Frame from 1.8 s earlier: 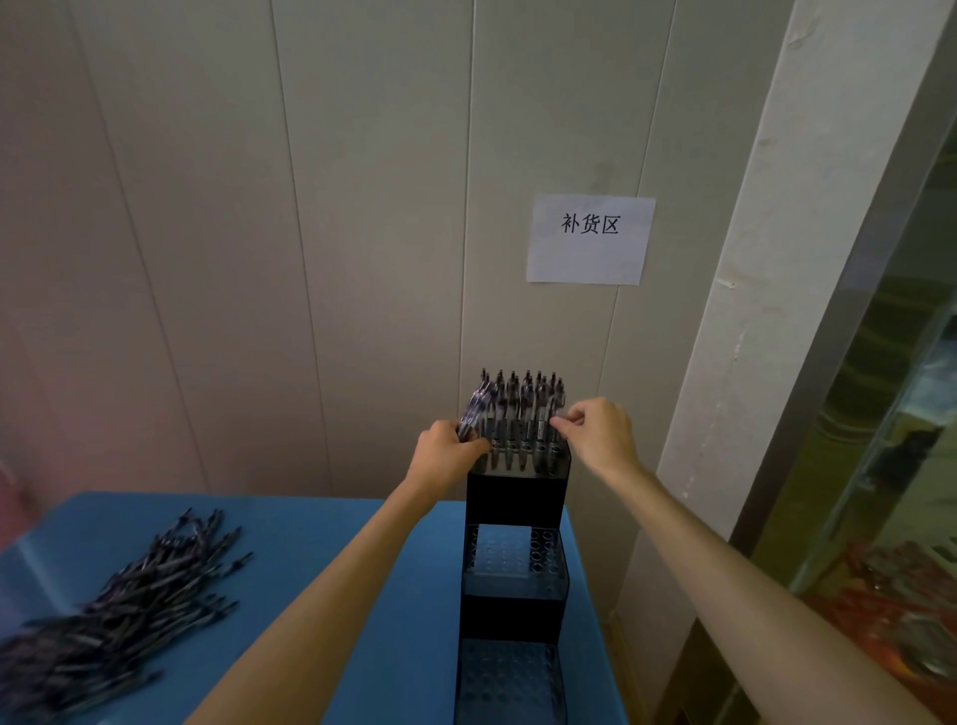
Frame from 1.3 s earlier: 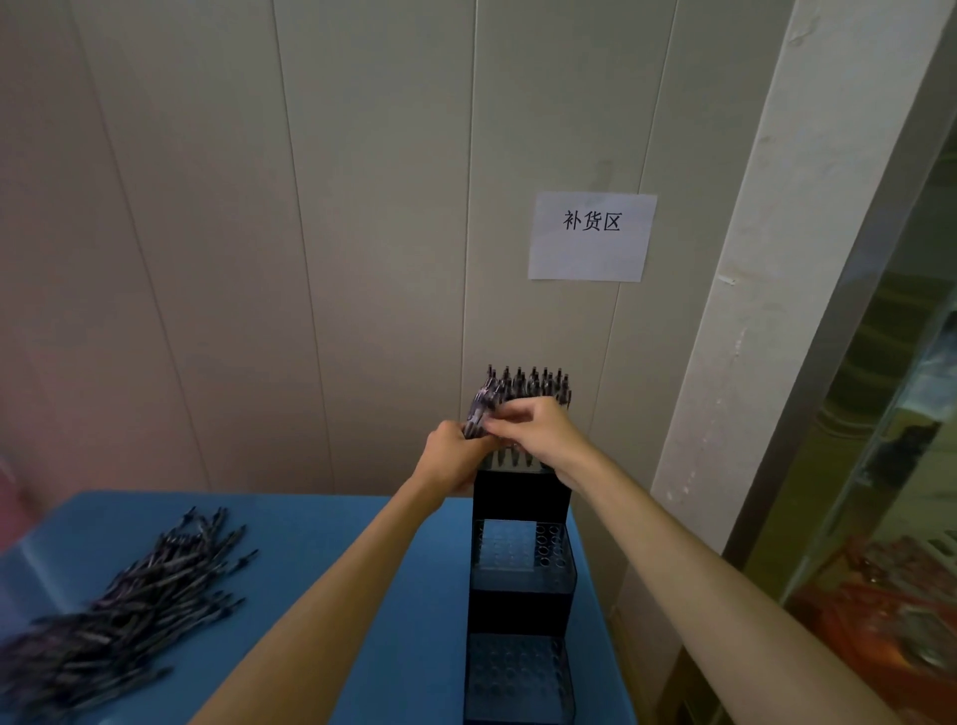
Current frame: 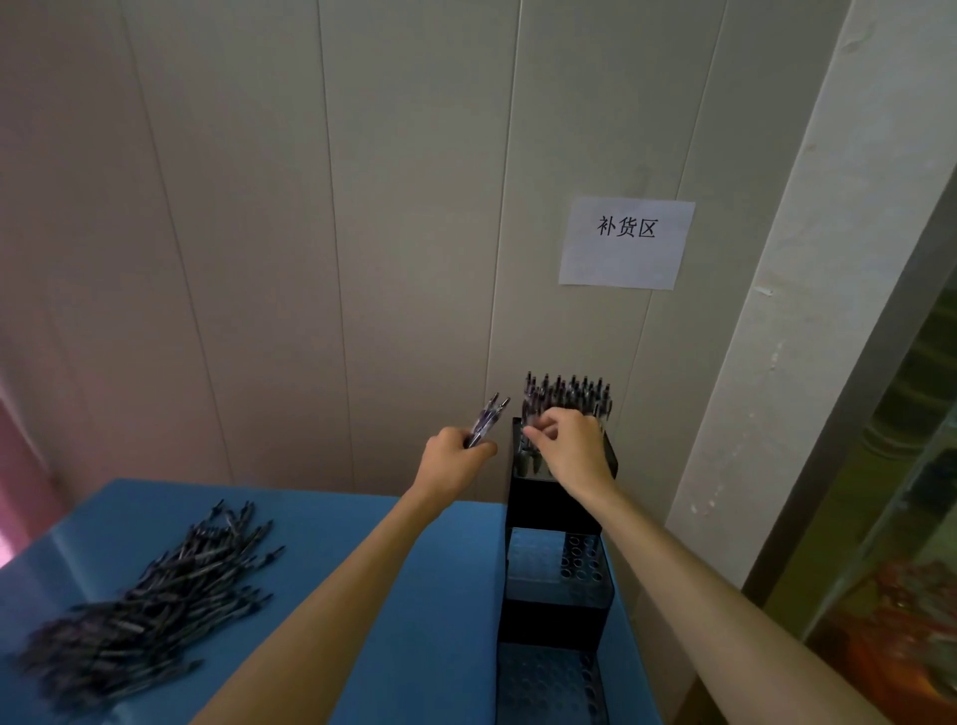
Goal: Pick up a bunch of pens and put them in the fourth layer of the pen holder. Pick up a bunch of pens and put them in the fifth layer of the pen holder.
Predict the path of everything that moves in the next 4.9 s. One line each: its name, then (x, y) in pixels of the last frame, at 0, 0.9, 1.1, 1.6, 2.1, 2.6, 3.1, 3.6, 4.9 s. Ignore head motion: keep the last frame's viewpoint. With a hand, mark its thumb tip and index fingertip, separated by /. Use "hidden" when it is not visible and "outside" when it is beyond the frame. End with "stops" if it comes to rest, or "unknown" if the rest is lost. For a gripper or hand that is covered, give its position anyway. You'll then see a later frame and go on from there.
bunch of black pens: (484, 423) (503, 423) (495, 420) (496, 412) (503, 414) hidden hidden hidden hidden
black pen: hidden (538, 417) (570, 397) (553, 402) (546, 434) hidden hidden hidden hidden
black pen: hidden hidden hidden hidden hidden (542, 426) (574, 402) (574, 398) hidden
left hand: (490, 449)/(477, 456) (506, 451)/(498, 461) (493, 451)/(483, 458) (495, 440)/(484, 448) (500, 443)/(492, 452) (535, 461)/(528, 469) (532, 469)/(519, 464) (515, 449)/(504, 437) (474, 511)/(467, 489)
right hand: (525, 427)/(531, 430) (561, 404)/(557, 404) (575, 391)/(574, 391) (549, 403)/(553, 401) (543, 438)/(547, 441) (540, 443)/(535, 435) (577, 402)/(573, 401) (575, 402)/(574, 398) (519, 505)/(513, 495)

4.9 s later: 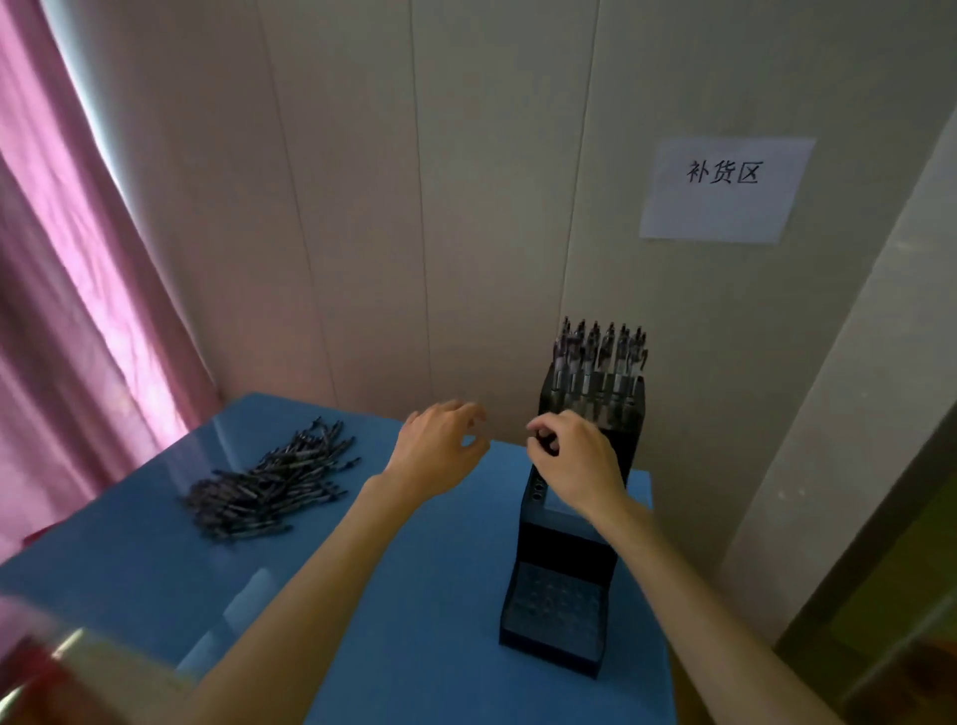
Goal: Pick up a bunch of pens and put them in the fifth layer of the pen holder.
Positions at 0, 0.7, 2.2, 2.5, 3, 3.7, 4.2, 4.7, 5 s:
bunch of black pens: hidden hidden hidden hidden hidden hidden (288, 446) (300, 428) (308, 411)
left hand: (486, 433)/(485, 415) (231, 493)/(244, 475) (242, 470)/(234, 472) (224, 479)/(237, 473) (244, 436)/(234, 437) (276, 454)/(277, 454) (301, 473)/(285, 469) (293, 442)/(292, 446) (312, 423)/(299, 431)
right hand: (530, 435)/(528, 426) (302, 490)/(310, 475) (267, 477)/(276, 471) (272, 477)/(278, 472) (281, 476)/(285, 473) (317, 483)/(320, 479) (329, 485)/(332, 484) (331, 483)/(333, 479) (336, 481)/(337, 476)

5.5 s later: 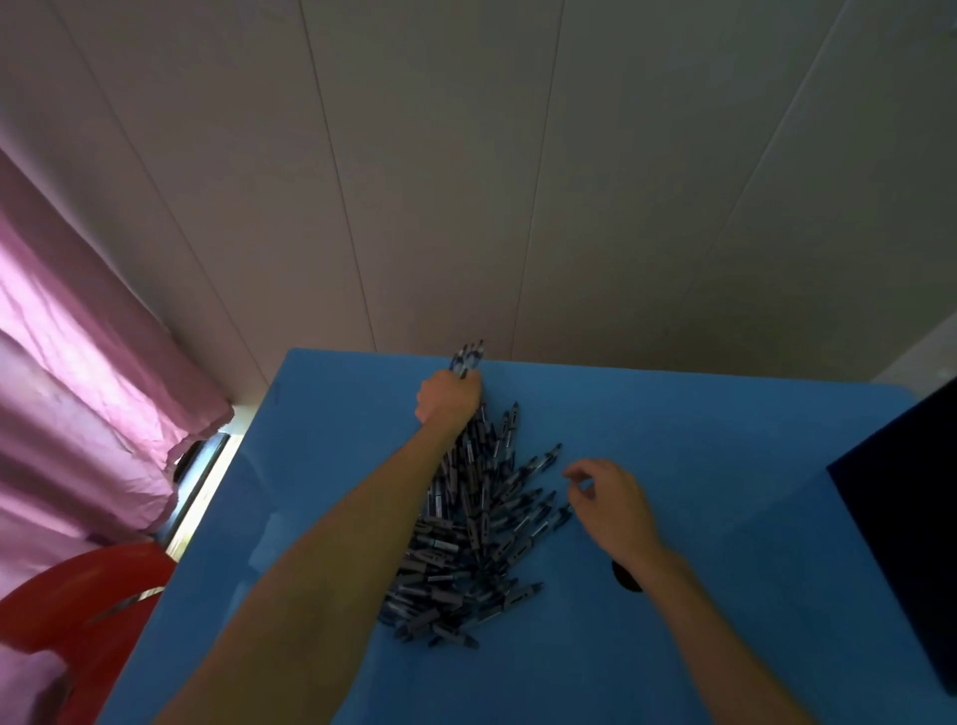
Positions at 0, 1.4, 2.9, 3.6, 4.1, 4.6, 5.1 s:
bunch of black pens: (464, 366) (337, 402) (315, 428) (428, 404) (771, 535) outside outside
left hand: (473, 377)/(465, 398) (363, 408)/(343, 426) (333, 425)/(349, 441) (455, 428)/(431, 452) (792, 588)/(749, 598) outside outside
right hand: (573, 484)/(565, 474) (452, 461)/(444, 451) (433, 470)/(423, 462) (560, 491)/(552, 479) outside/(930, 670) outside outside

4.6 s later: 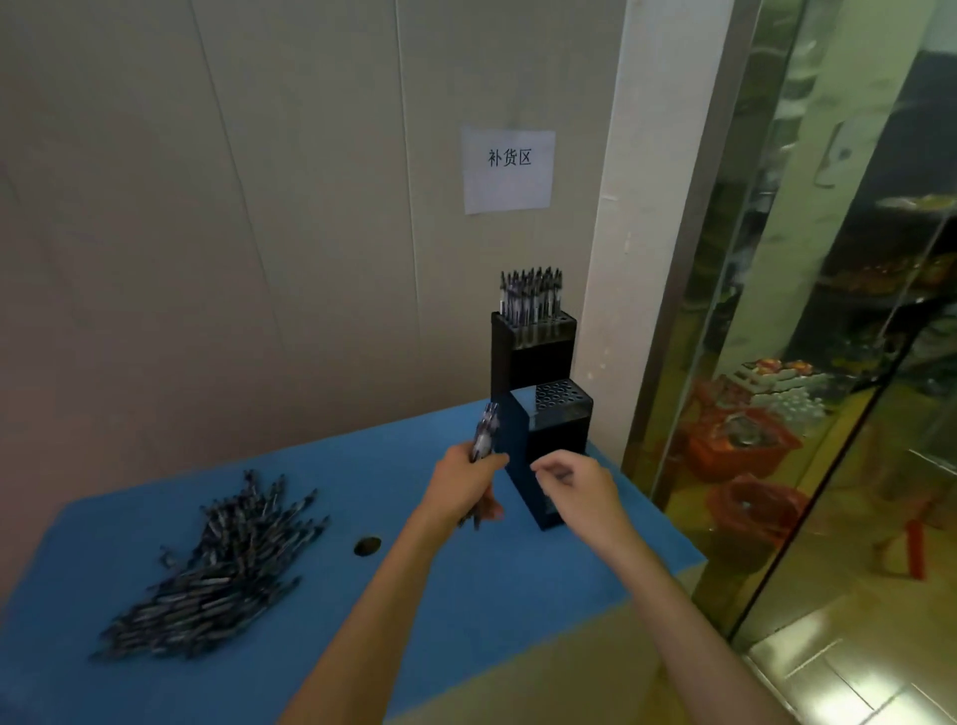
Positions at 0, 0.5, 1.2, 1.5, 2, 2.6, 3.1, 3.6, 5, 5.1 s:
bunch of black pens: (483, 444) (532, 397) (541, 334) (540, 319) (513, 318) (519, 308) (524, 308) (533, 309) (521, 306) (521, 307)
black pen: hidden hidden hidden hidden (567, 270) (550, 281) (550, 302) hidden hidden hidden
left hand: (503, 458)/(494, 468) (553, 410)/(540, 421) (548, 345)/(543, 353) (551, 328)/(548, 335) (520, 332)/(524, 339) (525, 327)/(526, 333) (532, 325)/(535, 329) (541, 324)/(544, 327) (526, 329)/(527, 331) (526, 330)/(528, 331)
right hand: (541, 470)/(530, 470) (561, 397)/(554, 402) (539, 326)/(550, 342) (547, 301)/(551, 317) (567, 263)/(568, 272) (546, 280)/(551, 288) (548, 302)/(559, 319) (549, 305)/(550, 314) (558, 279)/(558, 284) (557, 280)/(557, 284)

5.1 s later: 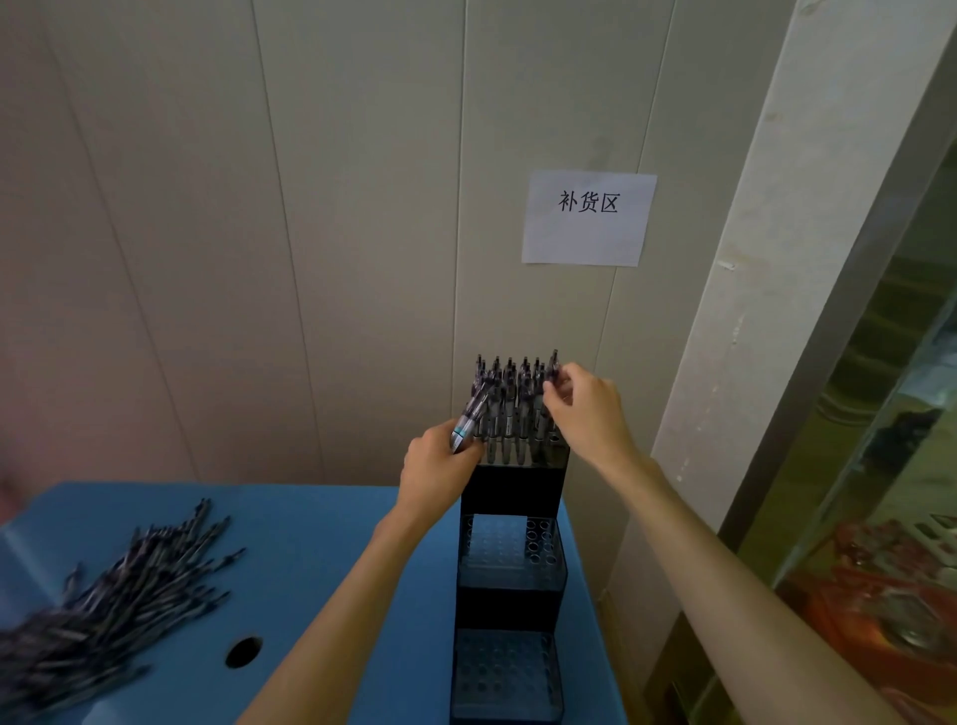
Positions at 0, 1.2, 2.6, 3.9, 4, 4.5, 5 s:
bunch of black pens: (471, 416) (506, 427) (474, 429) (422, 471) (422, 474) stops
black pen: hidden hidden hidden (477, 488) (475, 489) (478, 496) (471, 514)
left hand: (474, 449)/(467, 455) (507, 449)/(506, 455) (473, 461)/(462, 467) (416, 505)/(404, 509) (416, 507)/(405, 512) stops
right hand: (545, 385)/(547, 391) (510, 427)/(508, 429) (554, 428)/(563, 430) (477, 470)/(482, 478) (476, 473)/(482, 481) (475, 480)/(481, 485) (469, 500)/(480, 509)

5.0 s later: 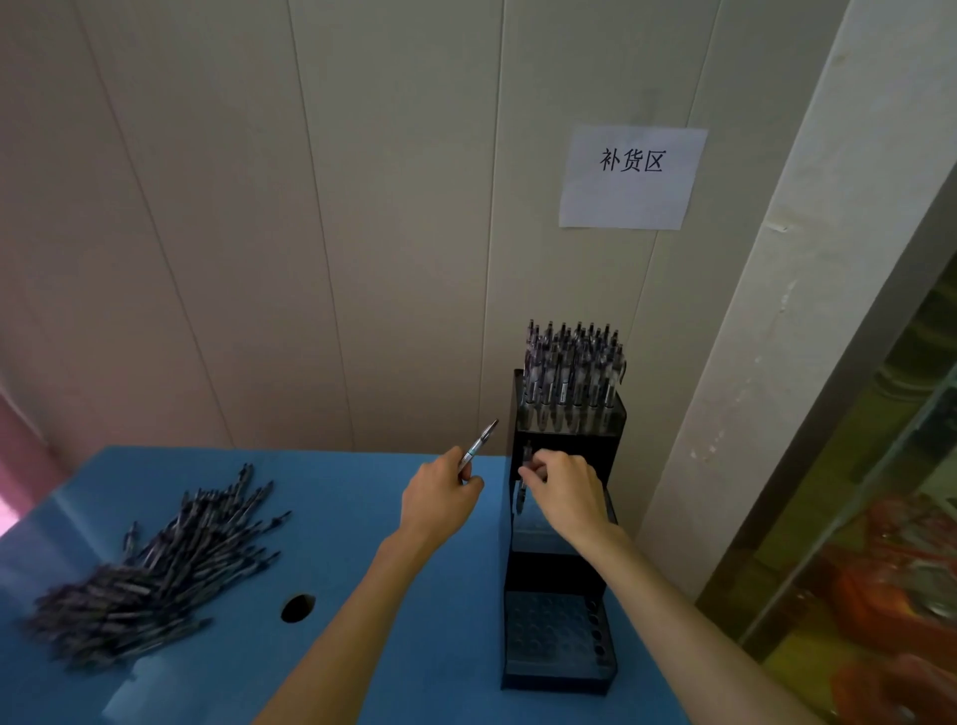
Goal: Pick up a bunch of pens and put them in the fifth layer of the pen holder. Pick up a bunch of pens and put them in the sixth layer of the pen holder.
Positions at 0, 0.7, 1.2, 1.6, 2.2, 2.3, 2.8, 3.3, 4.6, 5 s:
black pen: hidden hidden (534, 443) (543, 455) (538, 480) (537, 479) (539, 475) (539, 475) hidden hidden
left hand: (471, 477)/(462, 481) (488, 483)/(477, 486) (522, 495)/(512, 491) (487, 476)/(486, 463) (483, 477)/(485, 467) (482, 481)/(483, 471) (476, 498)/(474, 486) (354, 565)/(350, 542) outside (20, 651)/(3, 682)
right hand: (520, 466)/(530, 475) (507, 466)/(507, 470) (544, 439)/(542, 438) (546, 438)/(551, 437) (535, 470)/(543, 470) (535, 469)/(545, 470) (529, 498)/(533, 502) (405, 580)/(408, 554) (108, 585)/(124, 567) (122, 592)/(132, 581)

